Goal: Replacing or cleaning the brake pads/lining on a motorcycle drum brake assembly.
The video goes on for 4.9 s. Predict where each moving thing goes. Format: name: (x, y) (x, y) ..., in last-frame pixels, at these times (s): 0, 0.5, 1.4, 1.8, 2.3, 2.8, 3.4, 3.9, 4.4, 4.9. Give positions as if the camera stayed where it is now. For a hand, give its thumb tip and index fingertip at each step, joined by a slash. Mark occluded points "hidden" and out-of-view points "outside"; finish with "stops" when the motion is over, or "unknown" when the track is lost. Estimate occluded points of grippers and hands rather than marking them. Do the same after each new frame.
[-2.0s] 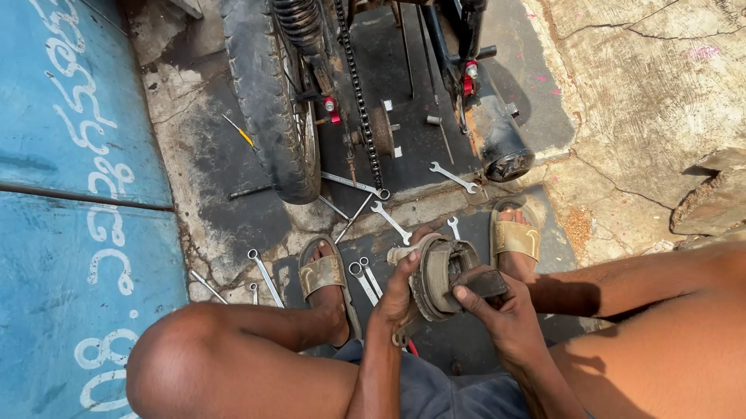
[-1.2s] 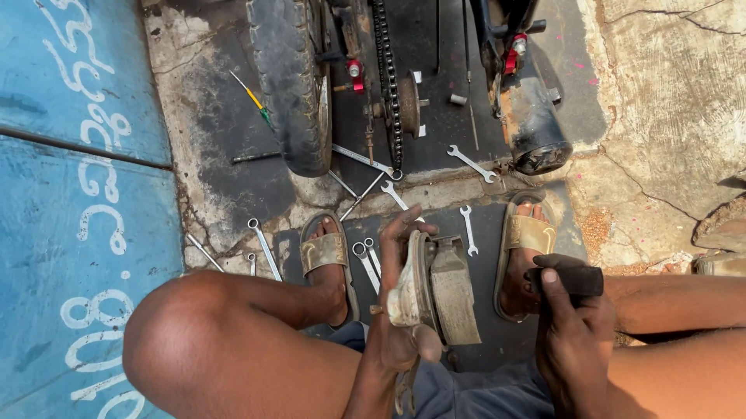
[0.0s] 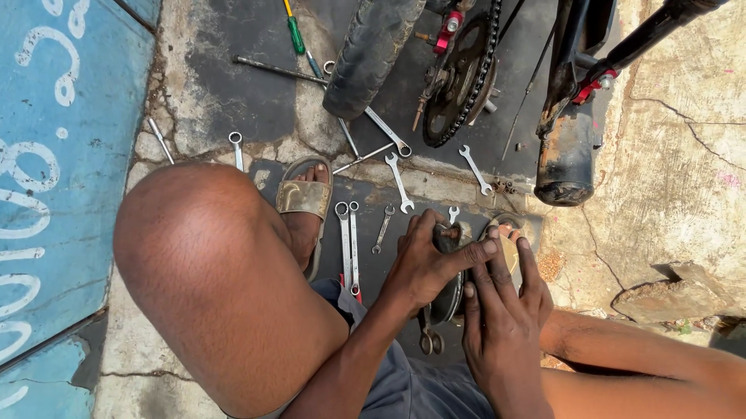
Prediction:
metal drum brake plate with shoes: (450, 285) (449, 279) (448, 280) (455, 272) (461, 273) (466, 314) (462, 322) (463, 325) (469, 320) (469, 317)
dark folded sandpaper: hidden hidden hidden (478, 281) (482, 291) (494, 317) (513, 337) (514, 346) (516, 343) (526, 337)
left hand: (490, 252)/(449, 244) (472, 234)/(439, 236) (460, 224)/(472, 240) (480, 237)/(455, 239) (486, 237)/(486, 237) (523, 285)/(513, 289) (515, 297)/(504, 315) (512, 303)/(503, 323) (517, 294)/(493, 299) (517, 289)/(497, 308)
right hand: (472, 294)/(478, 255) (460, 334)/(463, 258) (446, 335)/(462, 263) (481, 319)/(469, 283) (486, 324)/(478, 295) (491, 328)/(487, 329) (509, 323)/(496, 310) (503, 327)/(493, 329) (503, 326)/(493, 320) (499, 317)/(497, 312)

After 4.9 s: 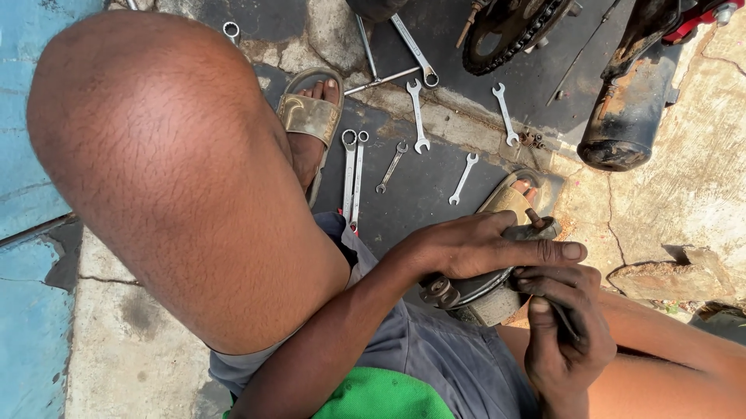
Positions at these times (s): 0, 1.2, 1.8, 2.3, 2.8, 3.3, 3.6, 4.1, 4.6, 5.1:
metal drum brake plate with shoes: (490, 283) (493, 272) (487, 270) (488, 266) (484, 263) (475, 268) (466, 260) (467, 259) (480, 228) (461, 229)
dark folded sandpaper: (559, 314) (539, 297) (523, 291) (521, 268) (501, 283) (508, 257) (494, 264) (497, 258) (500, 250) (512, 234)
left hand: (564, 261)/(516, 277) (572, 248)/(527, 247) (564, 240)/(519, 238) (560, 232)/(519, 247) (540, 225)/(486, 240) (544, 230)/(498, 247) (518, 209)/(475, 232) (516, 209)/(482, 228) (506, 167)/(481, 190) (491, 168)/(456, 167)
right hand: (530, 288)/(529, 283) (523, 286)/(526, 275) (512, 295)/(511, 284) (517, 282)/(524, 269) (502, 298)/(496, 284) (509, 276)/(508, 256) (501, 283)/(499, 268) (497, 271)/(508, 257) (489, 281)/(503, 256) (495, 277)/(519, 245)

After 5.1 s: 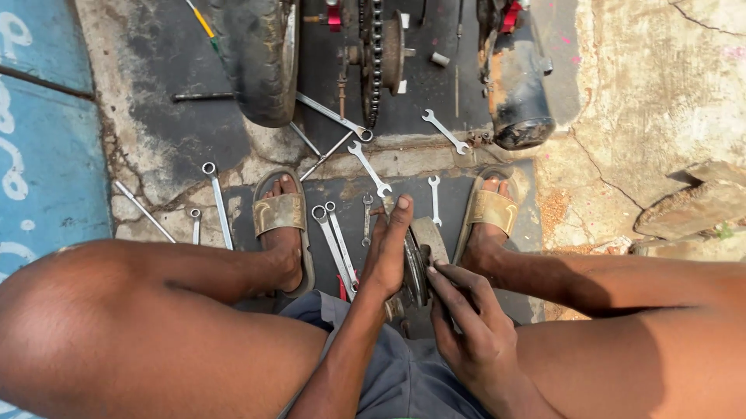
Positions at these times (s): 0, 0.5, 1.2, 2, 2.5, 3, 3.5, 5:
metal drum brake plate with shoes: (417, 258) (403, 258) (406, 256) (409, 260) (416, 261) (408, 257) (417, 246) (418, 236)
dark folded sandpaper: (429, 258) (425, 262) (427, 274) (428, 272) (430, 253) (426, 268) (430, 240) (437, 246)
left hand: (401, 203)/(400, 203) (389, 207)/(399, 228) (391, 206)/(385, 204) (379, 205)/(392, 203) (406, 209)/(405, 232) (387, 205)/(386, 205) (410, 200)/(409, 207) (434, 202)/(417, 207)
right hand: (436, 301)/(432, 268) (426, 305)/(424, 269) (434, 317)/(424, 277) (436, 308)/(429, 275) (430, 290)/(426, 255) (434, 298)/(426, 265) (435, 277)/(429, 245) (426, 251)/(429, 223)

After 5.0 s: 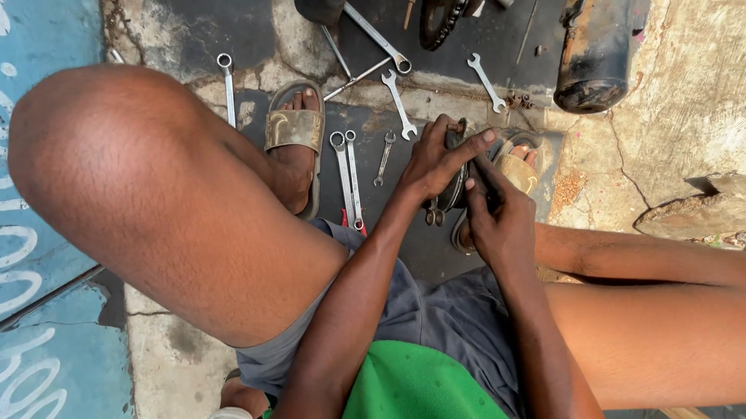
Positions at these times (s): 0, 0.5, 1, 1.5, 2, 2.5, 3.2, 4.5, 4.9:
metal drum brake plate with shoes: (456, 175) (458, 167) (466, 164) (475, 157) (479, 144) (484, 152) (486, 151) (481, 170) (478, 159)
dark folded sandpaper: (483, 184) (479, 169) (489, 155) (504, 174) (499, 161) hidden hidden hidden hidden
left hand: (491, 138)/(459, 146) (488, 130)/(456, 136) (489, 120)/(459, 134) (515, 147)/(479, 125) (516, 189)/(491, 95) (524, 204)/(504, 102) (523, 207)/(516, 97) (516, 193)/(488, 86) (522, 172)/(477, 79)
right hand: (472, 185)/(479, 160) (471, 192)/(475, 165) (481, 177)/(483, 144) (496, 179)/(494, 172) (504, 198)/(500, 160) (506, 186)/(503, 148) (511, 176)/(501, 145) (503, 202)/(497, 174) (504, 184)/(498, 169)

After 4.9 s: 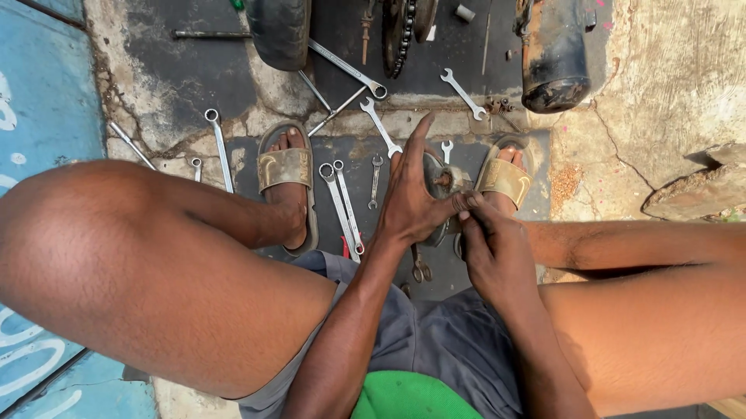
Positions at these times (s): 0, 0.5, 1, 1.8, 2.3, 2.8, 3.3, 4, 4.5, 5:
metal drum brake plate with shoes: (443, 192) (441, 192) (443, 195) (435, 192) (430, 186) (421, 185) (427, 188) (420, 197) (443, 214) (436, 208)
dark folded sandpaper: hidden hidden hidden (459, 188) (458, 246) (467, 230) (470, 209) (442, 196) hidden hidden
left hand: (482, 202)/(430, 115) (487, 216)/(447, 116) (485, 220)/(450, 127) (473, 221)/(444, 112) (458, 219)/(430, 115) (432, 214)/(421, 104) (444, 193)/(441, 121) (436, 158)/(431, 158) (476, 187)/(454, 178) (471, 184)/(418, 130)
right hand: (471, 213)/(465, 198) (470, 217)/(459, 196) (464, 208)/(460, 184) (467, 219)/(456, 184) (454, 248)/(448, 223) (459, 239)/(465, 206) (462, 226)/(479, 218) (453, 219)/(447, 187) (462, 198)/(458, 173) (462, 199)/(464, 173)

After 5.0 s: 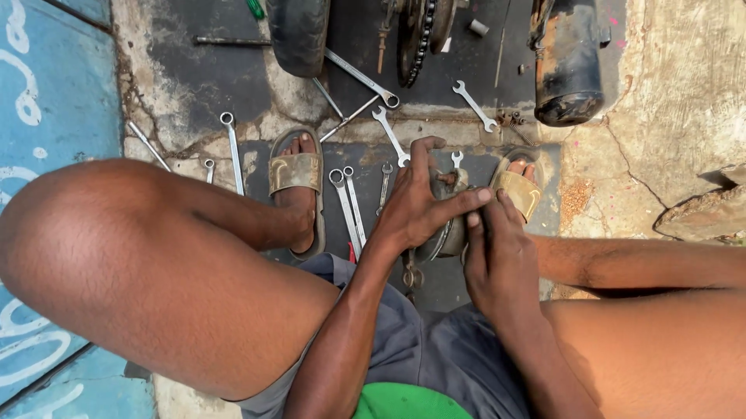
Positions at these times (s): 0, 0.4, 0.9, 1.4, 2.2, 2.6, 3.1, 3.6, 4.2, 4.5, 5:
metal drum brake plate with shoes: (449, 215) (451, 223) (446, 218) (445, 215) (449, 223) (441, 207) (435, 205) (450, 217) (451, 207) (465, 211) (450, 215)
dark folded sandpaper: hidden hidden hidden (472, 212) (477, 209) (471, 194) (462, 207) (469, 207) (478, 207) hidden hidden
left hand: (487, 192)/(434, 136) (490, 207)/(442, 146) (479, 179)/(431, 156) (478, 180)/(419, 140) (471, 178)/(421, 148) (481, 170)/(425, 139) (471, 164)/(423, 137) (485, 183)/(441, 119) (496, 173)/(448, 129) (501, 185)/(460, 131) (489, 200)/(456, 149)
right hand: (477, 208)/(480, 182) (471, 210)/(479, 191) (470, 207)/(480, 182) (471, 214)/(483, 187) (473, 207)/(485, 177) (474, 211)/(488, 186) (470, 215)/(481, 201) (488, 187)/(494, 175) (485, 201)/(493, 196) (486, 203)/(504, 179) (484, 219)/(497, 193)

